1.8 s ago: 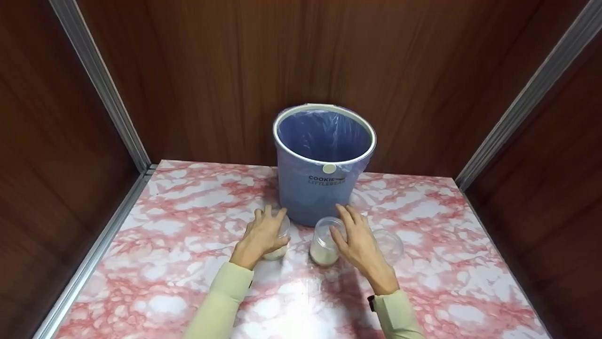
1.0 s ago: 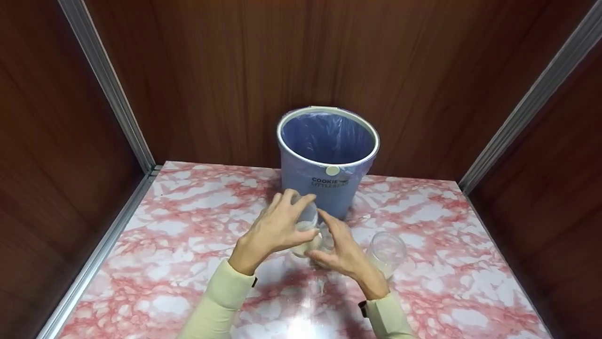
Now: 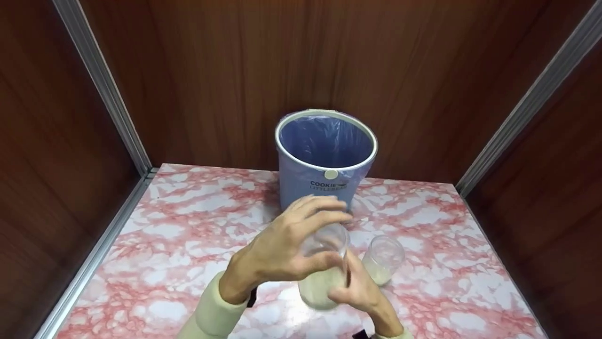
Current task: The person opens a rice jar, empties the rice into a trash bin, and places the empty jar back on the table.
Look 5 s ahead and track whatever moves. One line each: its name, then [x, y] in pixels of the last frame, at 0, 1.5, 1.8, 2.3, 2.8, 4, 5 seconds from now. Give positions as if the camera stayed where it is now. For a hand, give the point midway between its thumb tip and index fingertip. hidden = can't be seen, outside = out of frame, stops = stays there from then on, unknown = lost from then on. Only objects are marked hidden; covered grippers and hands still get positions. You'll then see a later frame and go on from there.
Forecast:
clear plastic rice jar: [323, 273] [325, 306] [329, 263] [335, 303] hidden [363, 252] [380, 158]
clear round jar lid: [325, 242] [329, 282] [324, 246] [337, 274] [331, 295] [300, 226] [271, 255]
left hand: [353, 235] [354, 274] [342, 232] [344, 279] [347, 314] [315, 221] [291, 247]
right hand: [327, 260] [324, 300] [322, 257] [336, 297] unknown

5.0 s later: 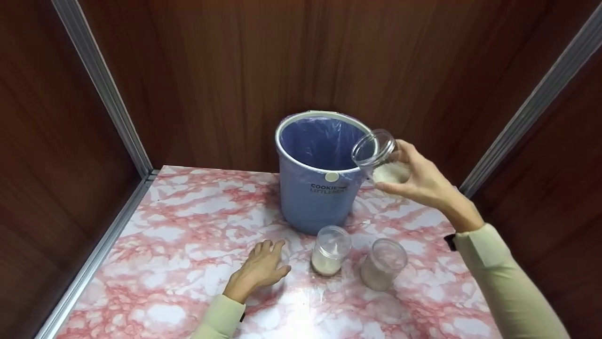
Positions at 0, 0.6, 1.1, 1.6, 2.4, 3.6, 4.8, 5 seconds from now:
clear plastic rice jar: [382, 160] [371, 149] [371, 142] [374, 141] [369, 142] [358, 143] [351, 144] [346, 144]
right hand: [387, 162] [380, 150] [379, 141] [382, 139] [374, 142] [368, 141] [361, 131] [356, 135]

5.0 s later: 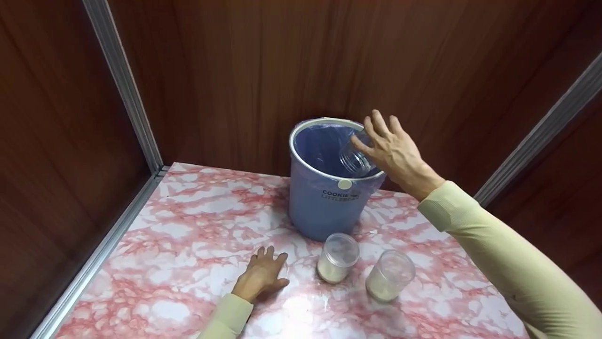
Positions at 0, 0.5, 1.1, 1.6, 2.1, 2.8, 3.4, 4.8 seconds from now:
clear plastic rice jar: [361, 153] [353, 157] [350, 154] [372, 150] [376, 158] [368, 212] [338, 272] [310, 295]
left hand: [292, 266] [290, 266] [292, 266] [292, 266] [293, 258] [312, 239] [329, 230] [357, 255]
right hand: [372, 144] [356, 149] [358, 146] [382, 144] [390, 161] [375, 211] [343, 271] [331, 293]

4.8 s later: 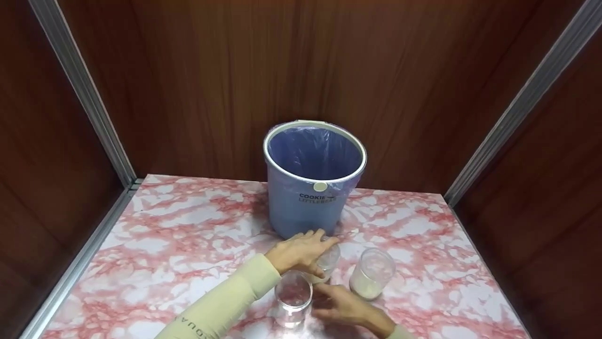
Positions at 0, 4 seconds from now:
clear plastic rice jar: [323, 263] [339, 291]
clear round jar lid: [325, 251] [341, 268]
left hand: [338, 255] [370, 271]
right hand: [314, 296] [338, 273]

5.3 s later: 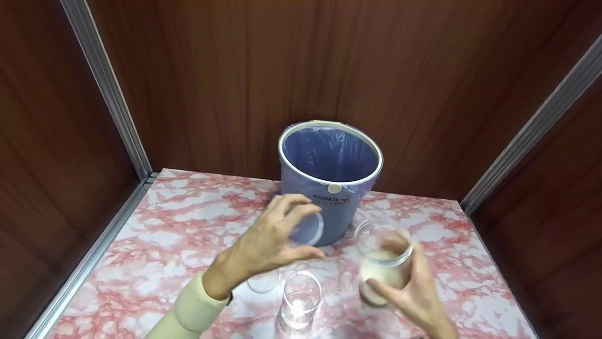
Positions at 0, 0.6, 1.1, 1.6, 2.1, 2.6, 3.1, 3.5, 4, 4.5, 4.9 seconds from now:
clear plastic rice jar: [384, 259] [407, 198] [391, 167] [381, 160] [382, 157] [377, 157] [376, 157] [376, 155] [374, 153] [369, 151] [361, 154]
clear round jar lid: [305, 227] [245, 234] [225, 254] [224, 264] stops
left hand: [325, 230] [264, 228] [247, 244] [248, 253] [248, 259] stops
right hand: [386, 255] [415, 198] [400, 167] [390, 159] [389, 155] [382, 156] [381, 155] [379, 153] [379, 150] [375, 148] [370, 143]

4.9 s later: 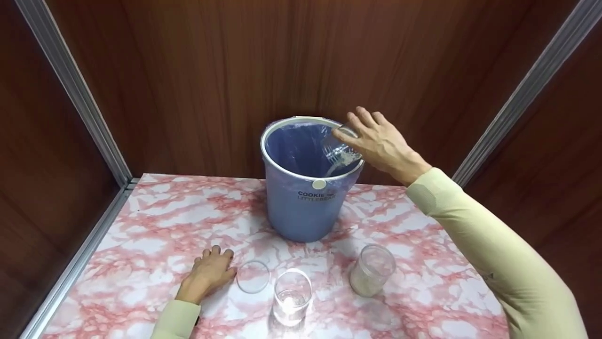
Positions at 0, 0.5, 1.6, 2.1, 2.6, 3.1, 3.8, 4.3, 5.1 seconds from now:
clear plastic rice jar: [343, 148] [331, 155] [326, 152] [338, 146] [359, 160] [351, 237] [330, 301] stops
left hand: [240, 261] [239, 261] [239, 260] [239, 260] [240, 260] [259, 247] [320, 239] [334, 239] [378, 252]
right hand: [352, 137] [336, 149] [332, 144] [349, 135] [368, 163] [355, 237] [336, 297] [361, 304] [375, 264]

